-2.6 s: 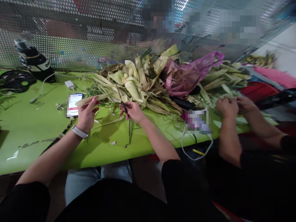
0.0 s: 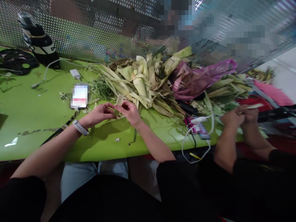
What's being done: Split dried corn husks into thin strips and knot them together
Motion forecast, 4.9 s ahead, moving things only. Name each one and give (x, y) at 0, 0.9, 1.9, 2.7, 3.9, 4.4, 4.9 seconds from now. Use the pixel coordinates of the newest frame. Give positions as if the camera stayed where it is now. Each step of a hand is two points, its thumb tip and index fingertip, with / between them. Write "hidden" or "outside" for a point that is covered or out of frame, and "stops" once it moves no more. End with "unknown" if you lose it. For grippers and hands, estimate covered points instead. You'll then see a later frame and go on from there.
pale corn husk strip: (119, 104) (113, 98) (113, 95) (112, 95) (111, 98) stops
left hand: (116, 117)/(117, 110) (113, 108)/(109, 109) (115, 107)/(115, 105) (115, 109)/(115, 105) (114, 109)/(111, 108) (115, 109)/(113, 109) (117, 109)/(117, 109)
right hand: (115, 106)/(121, 109) (113, 112)/(113, 111) (118, 108)/(119, 107) (120, 106)/(121, 103) (117, 111)/(115, 110) (119, 110)/(117, 110) (119, 109)/(119, 109)

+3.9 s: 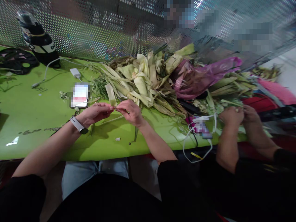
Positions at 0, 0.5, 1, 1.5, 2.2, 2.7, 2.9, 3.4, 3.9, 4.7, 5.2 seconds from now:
pale corn husk strip: (111, 97) (114, 96) (113, 96) (116, 96) (113, 97) (113, 98) (114, 97) (115, 98) (114, 99) (114, 98) (117, 100)
left hand: (114, 108)/(111, 108) (115, 108)/(113, 108) (117, 109)/(117, 108) (116, 108)/(116, 107) (114, 108)/(112, 106) (114, 109)/(112, 109) (115, 108)/(114, 108) (118, 111)/(117, 109) (117, 110)/(116, 109) (114, 107)/(113, 108) (117, 109)/(117, 108)
right hand: (117, 110)/(115, 110) (119, 109)/(117, 109) (119, 108)/(119, 108) (118, 106)/(121, 100) (120, 108)/(118, 106) (118, 109)/(117, 109) (120, 108)/(119, 108) (119, 107)/(121, 108) (119, 106)/(122, 99) (117, 108)/(118, 108) (118, 107)/(120, 100)

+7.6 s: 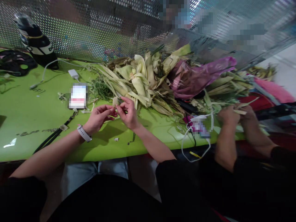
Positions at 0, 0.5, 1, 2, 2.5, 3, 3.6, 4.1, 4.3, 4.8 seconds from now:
right hand: (117, 109)/(120, 99) (116, 109)/(116, 107) (116, 109)/(117, 108) (115, 111)/(114, 109) (115, 110)/(116, 109) (116, 108)/(119, 105) (116, 110)/(115, 109) (115, 110)/(117, 105) stops

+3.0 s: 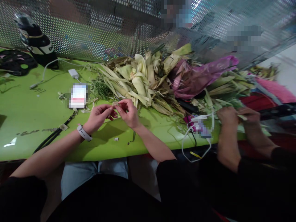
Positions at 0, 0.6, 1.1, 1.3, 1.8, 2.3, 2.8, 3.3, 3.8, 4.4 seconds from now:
right hand: (116, 108)/(119, 105) (116, 110)/(115, 108) (115, 109)/(117, 105) (115, 110)/(116, 106) (115, 109)/(117, 104) (114, 110)/(117, 114) (115, 110)/(117, 112) (116, 108)/(117, 112) (115, 108)/(117, 109) (116, 104)/(117, 111)

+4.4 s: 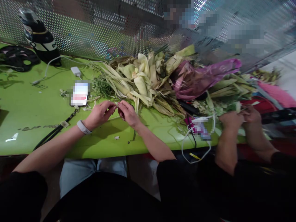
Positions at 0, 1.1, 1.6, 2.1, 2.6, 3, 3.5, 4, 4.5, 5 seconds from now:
knotted corn husk piece: (94, 107) (94, 107) (95, 111) (104, 106) (112, 107) (112, 110) (114, 114) (111, 105) (112, 109) (112, 110)
left hand: (115, 109)/(116, 108) (103, 92)/(103, 96) (96, 114)/(93, 110) (103, 111)/(102, 103) (110, 113)/(112, 100) (110, 109)/(109, 110) (114, 117)/(115, 117) (109, 108)/(111, 104) (112, 117)/(112, 108) (113, 121)/(113, 110)
right hand: (118, 102)/(119, 110) (121, 103)/(121, 107) (120, 103)/(120, 107) (116, 106)/(114, 108) (119, 103)/(119, 106) (118, 104)/(118, 109) (115, 107)/(116, 111) (119, 105)/(118, 107) (114, 108)/(115, 111) (115, 108)/(114, 112)

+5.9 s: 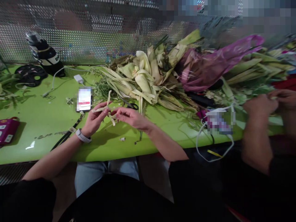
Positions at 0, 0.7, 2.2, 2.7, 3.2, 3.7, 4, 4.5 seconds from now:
left hand: (107, 111)/(110, 103) (109, 115)/(109, 108) (112, 115)/(117, 107) (110, 113)/(112, 113) (113, 117)/(112, 110) (112, 118)/(110, 112) (113, 120)/(109, 112) (114, 121)/(110, 111)
right hand: (115, 116)/(117, 121) (114, 125)/(118, 128) (123, 104)/(122, 109) (115, 111)/(115, 114) (114, 112)/(115, 116) (122, 104)/(122, 109) (124, 103)/(124, 109) (116, 113)/(116, 117)

